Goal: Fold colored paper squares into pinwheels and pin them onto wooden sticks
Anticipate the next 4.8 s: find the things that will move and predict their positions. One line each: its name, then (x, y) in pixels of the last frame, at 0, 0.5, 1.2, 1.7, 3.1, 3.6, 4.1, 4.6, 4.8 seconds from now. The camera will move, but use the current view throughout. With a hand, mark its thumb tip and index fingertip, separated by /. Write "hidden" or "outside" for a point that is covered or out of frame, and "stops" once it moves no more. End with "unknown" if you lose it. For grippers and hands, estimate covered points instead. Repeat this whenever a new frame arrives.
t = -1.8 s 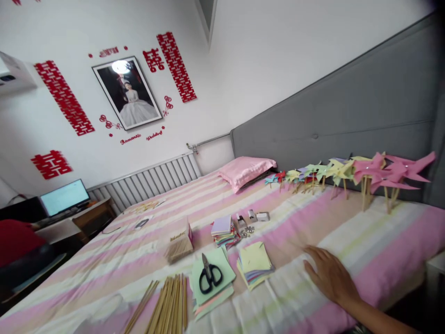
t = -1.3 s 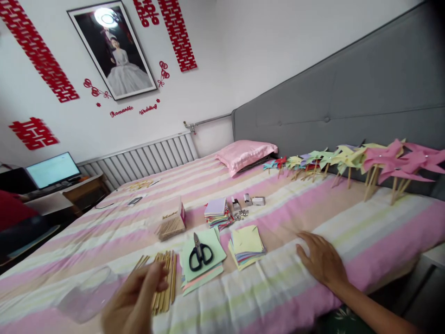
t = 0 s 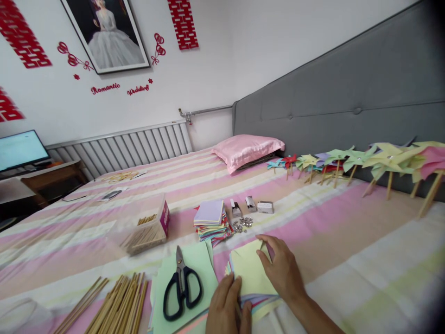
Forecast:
yellow paper square: (252, 267) (252, 267) (257, 251) (257, 262) (250, 275) (249, 275) (244, 275) (259, 262) (267, 239)
right hand: (263, 250)/(257, 237) (258, 249)/(258, 235) (267, 236)/(264, 234) (262, 239)/(261, 239) (255, 250)/(254, 246) (257, 252)/(256, 239) (247, 307)/(238, 279) (258, 265)/(255, 266) (281, 238)/(277, 237)

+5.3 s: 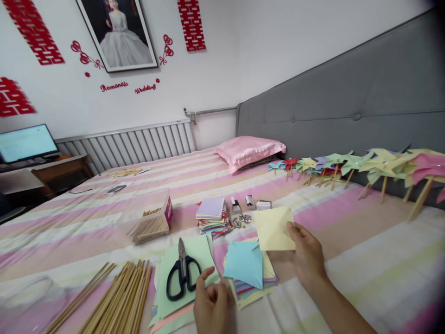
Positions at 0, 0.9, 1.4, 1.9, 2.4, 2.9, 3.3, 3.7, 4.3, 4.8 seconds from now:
yellow paper square: (275, 228) (244, 299) (229, 284) (233, 291) (234, 297) (236, 300) (238, 300) (240, 300) (232, 294) (231, 290)
left hand: (226, 274)/(216, 270) (235, 292)/(242, 300) (223, 279)/(230, 277) (223, 280)/(232, 281) (225, 282)/(235, 288) (229, 285)/(237, 292) (234, 292)/(237, 294) (238, 294)/(237, 295) (230, 286)/(228, 282) (236, 290)/(234, 281)
right hand: (288, 224)/(285, 223) (247, 267)/(239, 250) (250, 285)/(240, 283) (259, 294)/(250, 300) (246, 294)/(250, 298) (250, 293)/(254, 297) (250, 293)/(254, 297) (251, 294)/(254, 298) (242, 292)/(239, 251) (240, 286)/(236, 255)

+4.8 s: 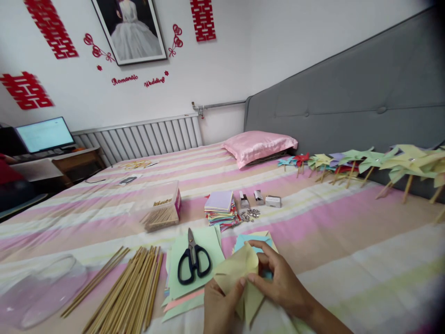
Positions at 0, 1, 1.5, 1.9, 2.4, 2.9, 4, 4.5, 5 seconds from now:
yellow paper square: (241, 276) (227, 273) (228, 273) (229, 272) (233, 269) (237, 269) (240, 272) (247, 287) (247, 295)
left hand: (246, 277)/(244, 269) (226, 266)/(219, 253) (226, 267)/(221, 253) (233, 268)/(232, 264) (239, 271)/(239, 274) (242, 272)/(242, 273) (242, 275)/(241, 267) (245, 283)/(250, 282) (247, 289)/(242, 282)
right hand: (250, 274)/(246, 245) (258, 268)/(254, 247) (244, 287)/(238, 285) (242, 274)/(245, 282) (243, 272)/(251, 279) (245, 270)/(254, 281) (246, 268)/(251, 241) (251, 283)/(245, 246) (248, 289)/(244, 245)

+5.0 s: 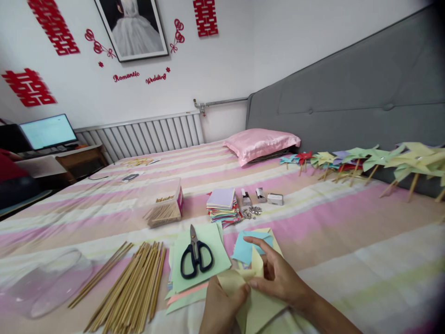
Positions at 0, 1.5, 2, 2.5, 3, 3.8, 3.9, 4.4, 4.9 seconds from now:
yellow paper square: (250, 289) (227, 269) (231, 268) (235, 266) (237, 267) (241, 267) (243, 267) (249, 275) (246, 279)
left hand: (250, 283)/(244, 276) (225, 262)/(222, 248) (232, 262)/(232, 260) (236, 266)/(235, 268) (239, 267)/(237, 270) (242, 269)/(241, 263) (243, 270)/(243, 267) (249, 279)/(248, 278) (248, 284)/(243, 290)
right hand: (251, 283)/(246, 241) (242, 290)/(236, 286) (242, 273)/(244, 277) (244, 267)/(248, 275) (243, 268)/(249, 276) (247, 266)/(255, 236) (247, 266)/(255, 235) (250, 271)/(251, 236) (248, 281)/(248, 237)

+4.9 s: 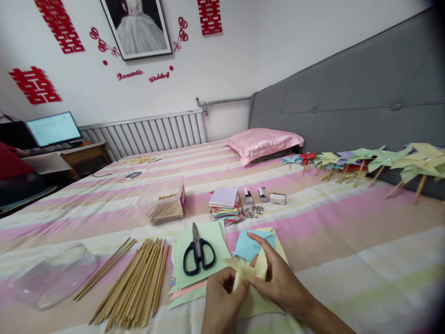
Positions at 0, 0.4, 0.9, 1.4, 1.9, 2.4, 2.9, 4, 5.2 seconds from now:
yellow paper square: (249, 276) (237, 273) (228, 270) (229, 262) (233, 262) stops
left hand: (251, 282)/(245, 288) (237, 267)/(235, 272) (226, 262)/(224, 267) (233, 264)/(232, 271) (236, 264)/(237, 270) (239, 266)/(239, 272) (240, 269)/(241, 276) (230, 261)/(231, 266) (230, 263)/(232, 269)
right hand: (251, 278)/(250, 235) (256, 262)/(258, 235) (242, 293)/(231, 288) (240, 274)/(242, 281) (242, 269)/(246, 279) (242, 272)/(243, 279) (242, 272)/(245, 281) (273, 220)/(269, 217) (258, 210)/(259, 211)

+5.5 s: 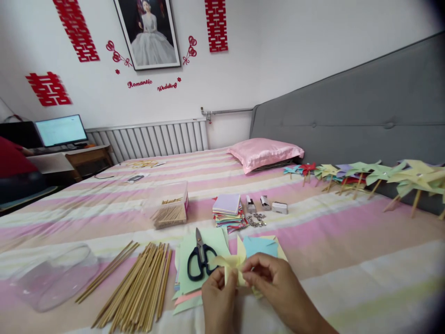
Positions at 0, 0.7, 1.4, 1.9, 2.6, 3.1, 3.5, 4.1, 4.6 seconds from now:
yellow paper square: (235, 264) (242, 267) (242, 267) (242, 267) (244, 267) stops
small metal thumbtack: (241, 272) (247, 276) stops
left hand: (237, 267)/(238, 274) (248, 272)/(246, 284) (247, 272)/(246, 285) (246, 272)/(246, 286) (248, 273)/(247, 285) (249, 273)/(247, 288) (251, 274)/(251, 285) (251, 274)/(253, 283) (252, 276)/(254, 279)
right hand: (246, 271)/(244, 273) (251, 278)/(248, 282) (255, 280)/(250, 282) (256, 278)/(251, 280) (256, 280)/(249, 283) (254, 276)/(251, 282) (253, 275)/(253, 286) (253, 276)/(252, 286) (255, 278)/(252, 278)

